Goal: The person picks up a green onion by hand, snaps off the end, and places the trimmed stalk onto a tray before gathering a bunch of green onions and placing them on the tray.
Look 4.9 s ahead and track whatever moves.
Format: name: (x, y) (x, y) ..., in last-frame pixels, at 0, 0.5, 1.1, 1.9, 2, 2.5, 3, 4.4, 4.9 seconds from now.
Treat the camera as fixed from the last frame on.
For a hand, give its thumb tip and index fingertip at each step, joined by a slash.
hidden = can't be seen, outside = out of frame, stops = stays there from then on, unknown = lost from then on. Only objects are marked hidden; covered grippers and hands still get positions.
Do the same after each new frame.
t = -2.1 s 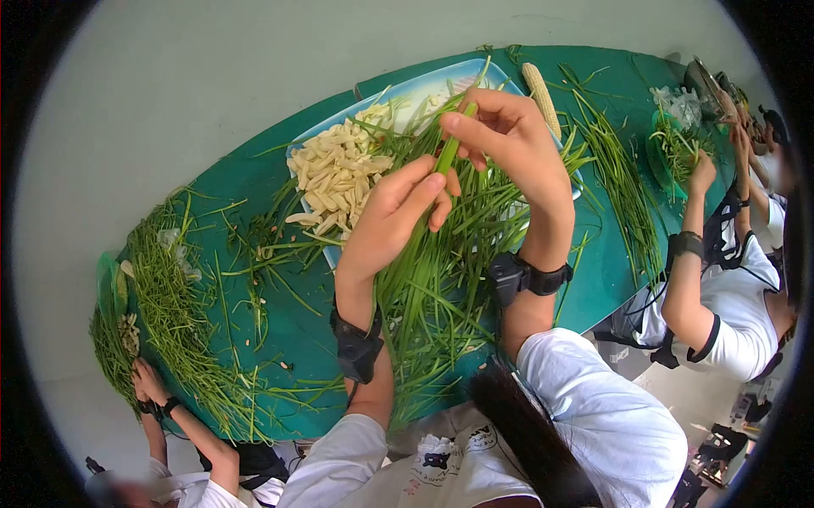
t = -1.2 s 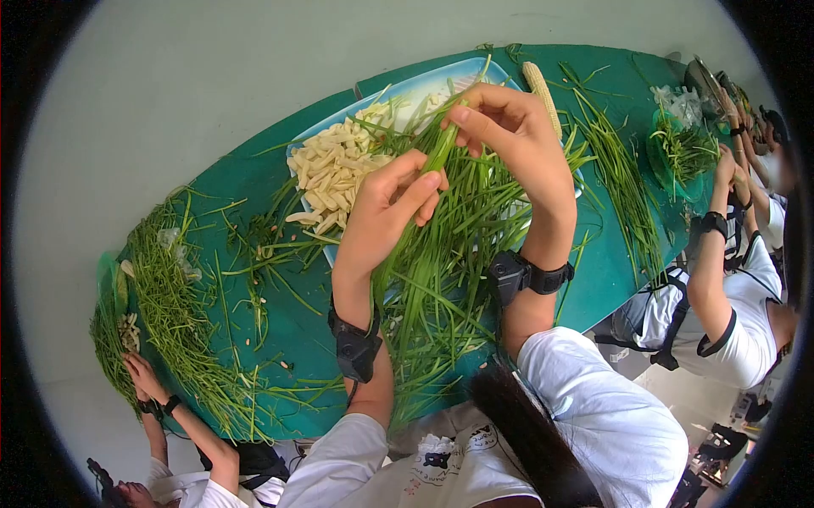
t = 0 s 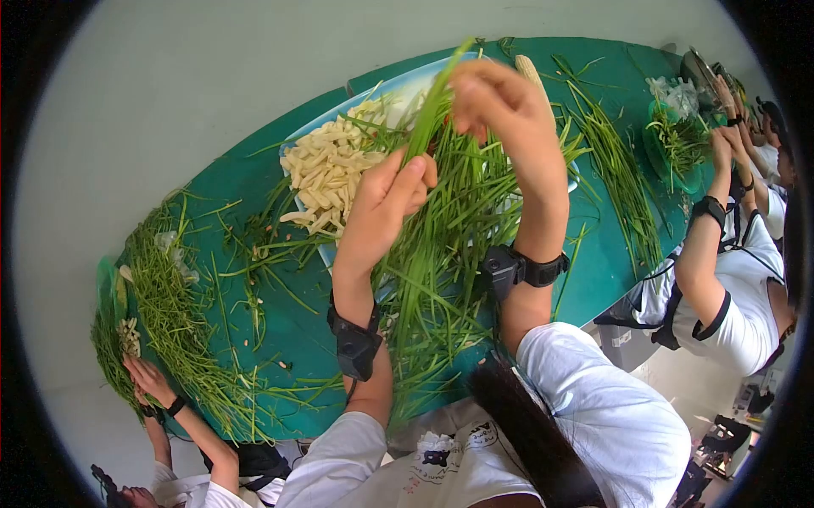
long leafy green onion: (415, 152) (445, 131) (527, 153) hidden hidden hidden hidden hidden hidden
green onion with pale stem: hidden hidden hidden hidden hidden (474, 118) (413, 148) (404, 162) (398, 168)
left hand: (421, 162)/(433, 176) (423, 165)/(431, 191) (429, 194)/(427, 221) (436, 208)/(431, 232) (435, 207)/(431, 231) (425, 190)/(432, 204) (405, 154)/(402, 140) (383, 148)/(377, 134) (378, 150)/(367, 143)
right hand: (459, 84)/(455, 97) (483, 74)/(469, 92) (612, 98)/(597, 109) (472, 130)/(486, 132) (469, 135)/(483, 135) (464, 98)/(474, 95) (399, 133)/(417, 133) (401, 160)/(416, 158) (395, 181)/(417, 167)

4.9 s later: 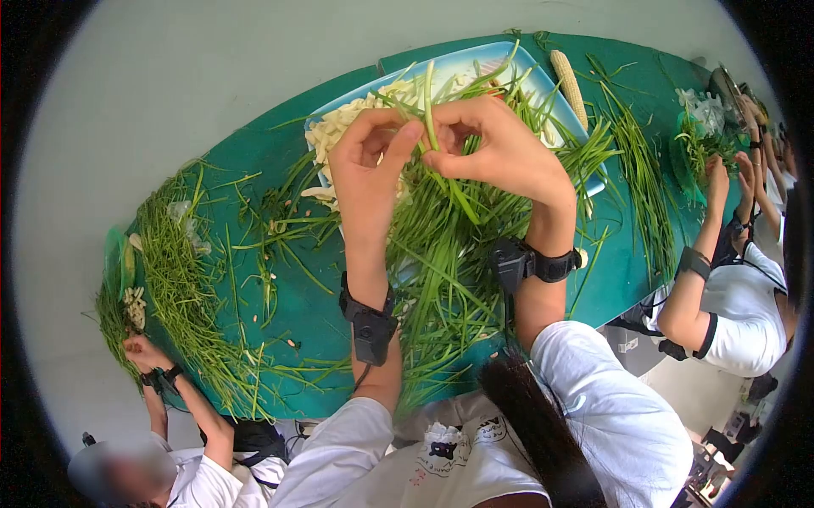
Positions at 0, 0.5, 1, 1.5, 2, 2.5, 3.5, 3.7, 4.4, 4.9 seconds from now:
left hand: (417, 129)/(405, 122) (416, 129)/(407, 131) (412, 126)/(411, 117) (399, 127)/(396, 115) (401, 127)/(391, 119) (402, 124)/(403, 107) (391, 120)/(402, 114) (400, 125)/(404, 115) (410, 131)/(402, 128) (393, 120)/(405, 133)
right hand: (433, 163)/(455, 151) (437, 168)/(455, 155) (441, 166)/(455, 154) (432, 165)/(453, 152) (440, 164)/(451, 147) (439, 162)/(429, 137) (439, 153)/(446, 145) (439, 154)/(446, 146) (441, 162)/(445, 153) (440, 163)/(445, 153)

